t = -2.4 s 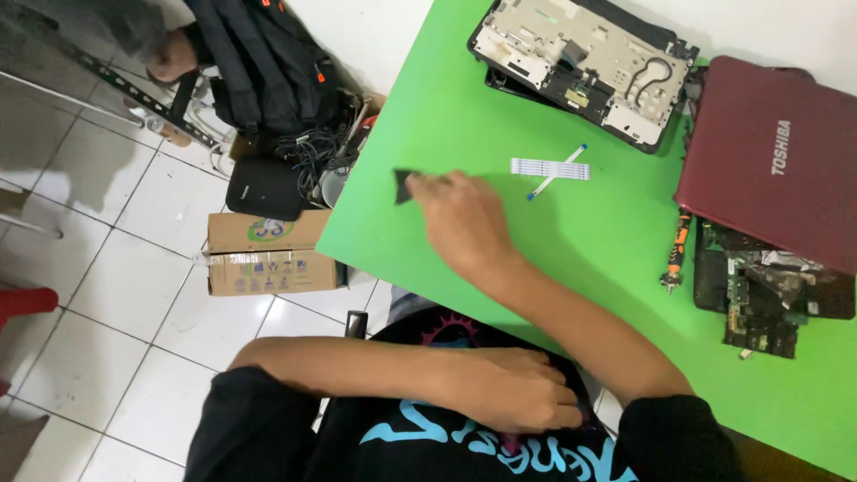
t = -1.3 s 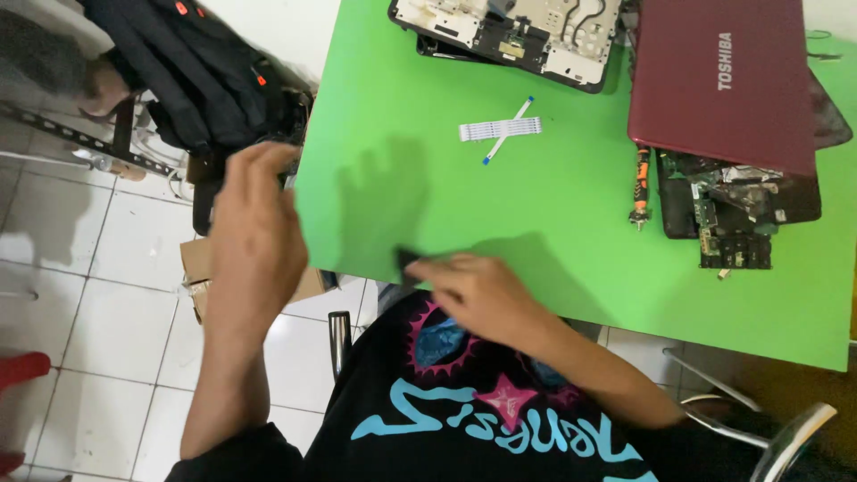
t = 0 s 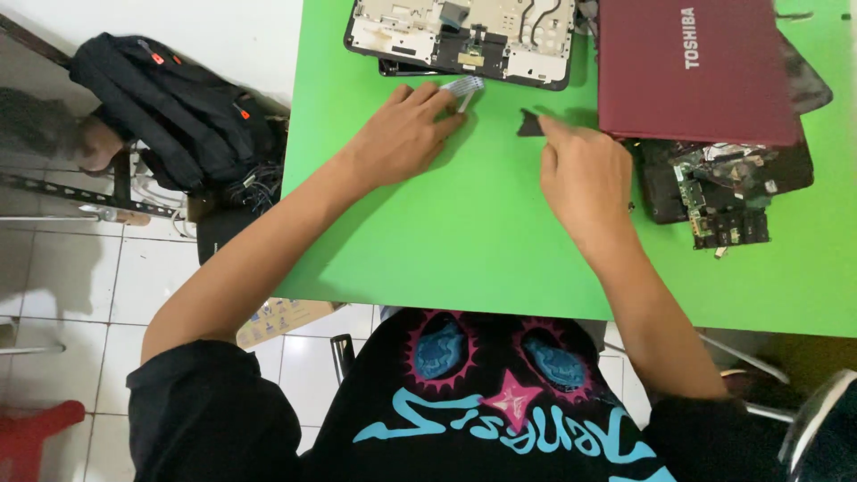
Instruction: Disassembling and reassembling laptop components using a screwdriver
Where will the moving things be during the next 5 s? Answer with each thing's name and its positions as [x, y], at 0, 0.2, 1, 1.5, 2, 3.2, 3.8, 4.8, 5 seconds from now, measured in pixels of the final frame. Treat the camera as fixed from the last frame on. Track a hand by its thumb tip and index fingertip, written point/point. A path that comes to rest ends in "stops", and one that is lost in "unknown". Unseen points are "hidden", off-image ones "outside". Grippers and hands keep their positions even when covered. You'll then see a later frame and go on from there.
black cloth: [533, 125] [337, 293] [429, 266] [495, 146] [487, 136] [535, 117] [535, 117] [535, 117] [533, 177]
wide white ribbon cable: [458, 88] [470, 86] [472, 85] [473, 83] [462, 68] [505, 84] [501, 102] [474, 96] [463, 81]
thin ribbon cable with blue ends: [465, 100] [461, 112] [463, 106] [468, 101] [468, 85] [503, 98] [504, 100] [450, 97] [434, 91]
orange and black screwdriver: [622, 175] [622, 175] [622, 175] [622, 175] [622, 175] [622, 175] [628, 154] [598, 174] [592, 179]
left hand: [443, 133]/[460, 115] [440, 109]/[463, 92] [412, 137]/[482, 73] [449, 105]/[491, 63] [453, 126]/[462, 114] [462, 154]/[484, 141] [487, 167]/[519, 134] [427, 139]/[431, 126] [413, 124]/[412, 112]
right hand: [551, 155]/[531, 130] [388, 272]/[350, 270] [444, 252]/[415, 241] [508, 218]/[499, 208] [509, 170]/[510, 139] [531, 180]/[521, 175] [592, 172]/[620, 171] [580, 182]/[594, 172] [570, 182]/[566, 166]

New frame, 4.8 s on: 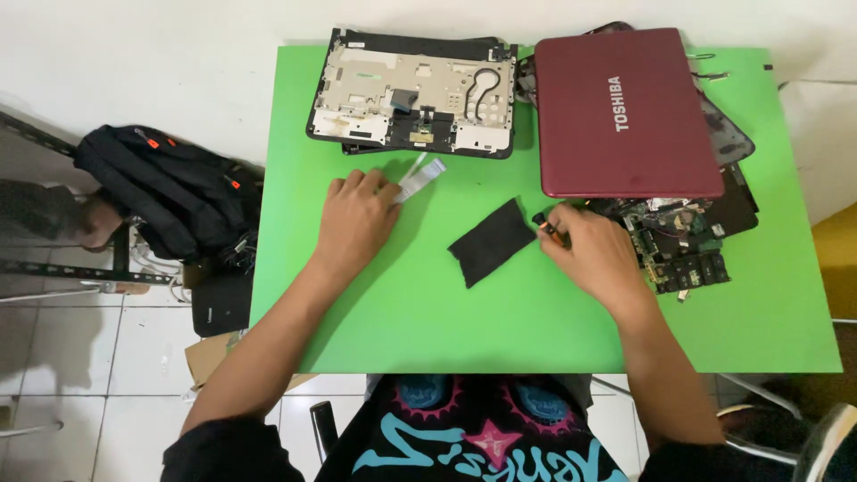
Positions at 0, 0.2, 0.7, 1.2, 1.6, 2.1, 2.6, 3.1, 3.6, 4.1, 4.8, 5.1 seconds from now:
black cloth: [491, 242] [489, 242] [521, 192] stops
wide white ribbon cable: [416, 182] [400, 175] [402, 191] [402, 191] [402, 191] [402, 191] [402, 191] [402, 191] [406, 180] [400, 160] [399, 175] [400, 167]
thin ribbon cable with blue ends: [410, 171] [393, 169] hidden hidden hidden hidden [375, 198] [379, 186] [382, 175] [385, 179] [388, 186] [409, 168]
orange and black screwdriver: [553, 232] [543, 241] [523, 249] [514, 256] [524, 252] [560, 261] [549, 249] [486, 285] [489, 280] [494, 278] stops
laptop palmrest frame with silver plate: [415, 94] [415, 94] [415, 94] [410, 122] [407, 104] [408, 249] [448, 275] stops
black laptop bottom case: [368, 150] [368, 150] [368, 150] [368, 150] [368, 150] [368, 150] [368, 150] [415, 114] [418, 94] stops
left hand: [394, 209]/[395, 198] [378, 198]/[375, 188] [387, 173]/[403, 144] [406, 177]/[404, 154] [397, 164]/[420, 135] [365, 304]/[423, 264] [448, 355]/[466, 300] [405, 181]/[399, 126] [394, 195]/[378, 180] [394, 181]/[400, 182] [402, 180]/[404, 179] [391, 173]/[399, 180]
right hand: [538, 240]/[551, 229] [524, 244]/[520, 228] [506, 252]/[503, 233] [503, 262]/[499, 248] [512, 255]/[511, 243] [539, 247]/[543, 247] [532, 246]/[547, 242] [483, 292]/[487, 277] stops

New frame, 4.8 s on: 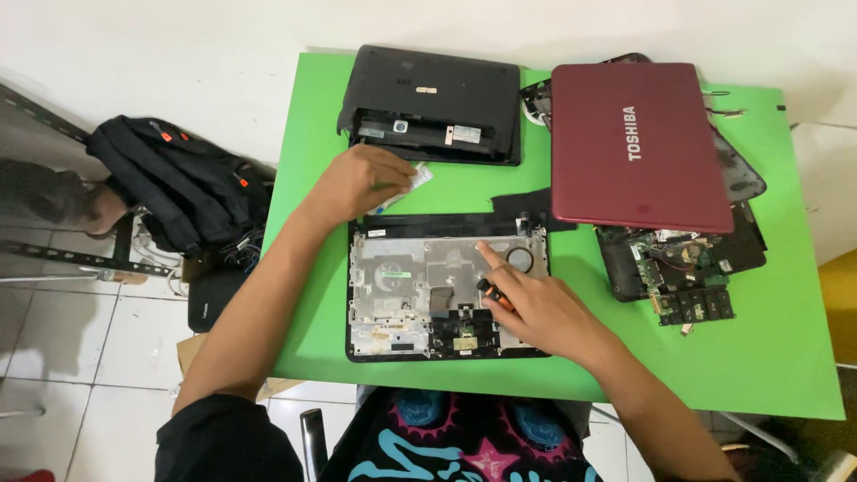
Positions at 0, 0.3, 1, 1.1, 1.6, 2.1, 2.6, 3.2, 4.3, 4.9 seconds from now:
black cloth: [528, 206] [528, 206] [528, 206] [528, 206] [528, 206] [528, 206] [528, 206] [524, 207] [519, 174] [519, 174]
wide white ribbon cable: [408, 185] [410, 177] [389, 186] stops
thin ribbon cable with blue ends: [396, 194] [418, 178] [395, 182] stops
orange and black screwdriver: [499, 299] [501, 298] [582, 245] [582, 244] [573, 236] [581, 225] [570, 236] [588, 232] [571, 236] [571, 236]
left hand: [410, 189]/[413, 188] [400, 182]/[408, 190] [469, 272]/[471, 249] [468, 270]/[472, 246] [465, 261]/[468, 252] [456, 267]/[467, 247] [461, 266]/[473, 234] [484, 218]/[480, 196] [485, 261]/[484, 223] [487, 282]/[490, 248]
right hand: [486, 309]/[491, 291] [488, 307]/[488, 289] [597, 226]/[592, 226] [598, 224]/[596, 224] [588, 227]/[587, 223] [583, 227]/[583, 211] [566, 237]/[587, 204] [582, 230]/[586, 216] [568, 236]/[574, 226] [562, 236]/[564, 219]

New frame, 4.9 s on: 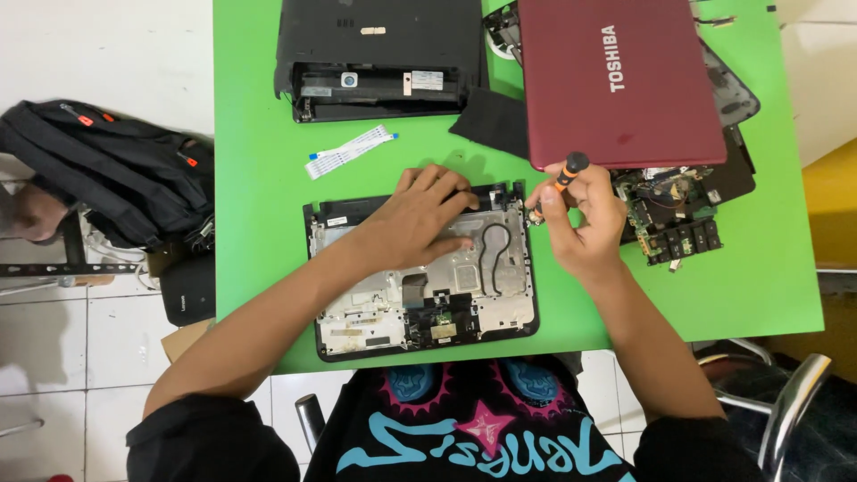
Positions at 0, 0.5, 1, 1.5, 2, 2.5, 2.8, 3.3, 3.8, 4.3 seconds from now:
orange and black screwdriver: [556, 187] [530, 192] [530, 186] [518, 199] [522, 192] [526, 188] [519, 196] [526, 197] [530, 193] [534, 194]
right hand: [545, 188]/[546, 169] [522, 192]/[522, 183] [522, 190]/[523, 181] [507, 200]/[507, 190] [510, 199]/[509, 184] [525, 200]/[528, 150] [514, 202]/[514, 163] [524, 196]/[529, 167] [531, 193]/[539, 172] [537, 191]/[556, 172]

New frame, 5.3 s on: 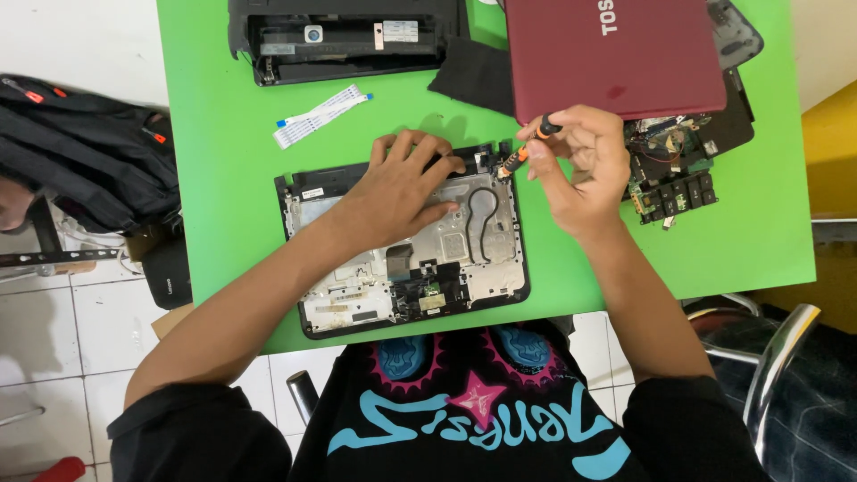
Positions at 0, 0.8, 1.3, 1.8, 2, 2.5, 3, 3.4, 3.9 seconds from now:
orange and black screwdriver: [524, 150] [519, 153] [512, 159] [512, 156] [515, 160] [510, 167] [514, 161] stops
right hand: [531, 145]/[555, 118] [524, 147]/[543, 123] [516, 158]/[531, 135] [512, 159]/[531, 135] [513, 161]/[536, 139] [504, 172]/[520, 154] [512, 167]/[535, 148] [517, 162]/[540, 138] [521, 155]/[544, 131]

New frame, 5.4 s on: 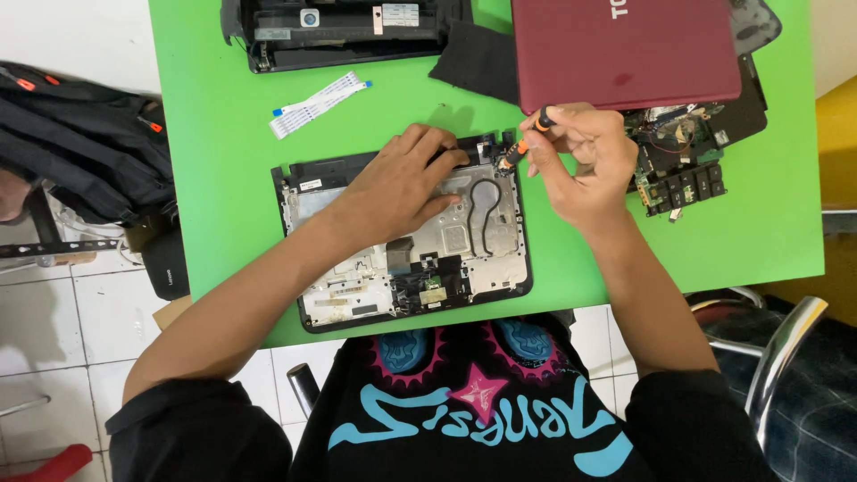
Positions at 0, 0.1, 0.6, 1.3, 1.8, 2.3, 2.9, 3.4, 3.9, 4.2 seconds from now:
orange and black screwdriver: [524, 143] [525, 143] [526, 142] [512, 152] [505, 145] [497, 148] [494, 151] [507, 149] [514, 143] [513, 143]
right hand: [533, 136]/[553, 113] [532, 136]/[553, 112] [536, 134]/[560, 109] [504, 153]/[523, 135] [502, 146]/[507, 123] [500, 144]/[492, 120] [496, 146]/[483, 123] [502, 148]/[510, 127] [520, 143]/[527, 118] [528, 135]/[529, 114]

